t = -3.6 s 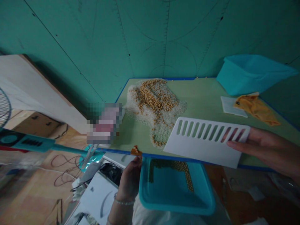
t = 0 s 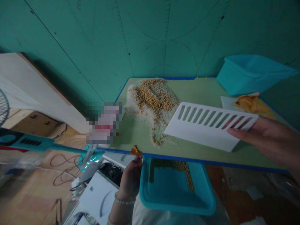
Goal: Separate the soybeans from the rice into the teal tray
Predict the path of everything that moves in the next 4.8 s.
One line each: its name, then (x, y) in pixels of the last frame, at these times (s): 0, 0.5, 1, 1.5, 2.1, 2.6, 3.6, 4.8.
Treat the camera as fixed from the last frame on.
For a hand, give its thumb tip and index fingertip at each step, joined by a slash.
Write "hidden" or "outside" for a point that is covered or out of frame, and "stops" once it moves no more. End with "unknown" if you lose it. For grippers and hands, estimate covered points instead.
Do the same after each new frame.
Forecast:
white slotted plastic scraper: (210, 126) (196, 131) (195, 137) (195, 138) (196, 136) (197, 122) (198, 127) (196, 135)
teal tray with soybeans: (177, 185) (174, 183) stops
right hand: (227, 130)/(221, 123) (211, 134)/(207, 128) (212, 139)/(210, 135) (212, 139)/(210, 136) (212, 137)/(208, 133) (211, 125)/(207, 121) (212, 130)/(208, 125) (213, 137)/(207, 131)

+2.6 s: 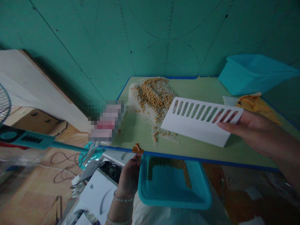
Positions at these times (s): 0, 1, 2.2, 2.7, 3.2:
white slotted plastic scraper: (201, 121) (201, 125) (199, 134) (199, 135) (194, 138)
right hand: (214, 123)/(211, 119) (216, 128)/(211, 124) (217, 135)/(211, 130) (217, 137)/(210, 131) (212, 139)/(208, 136)

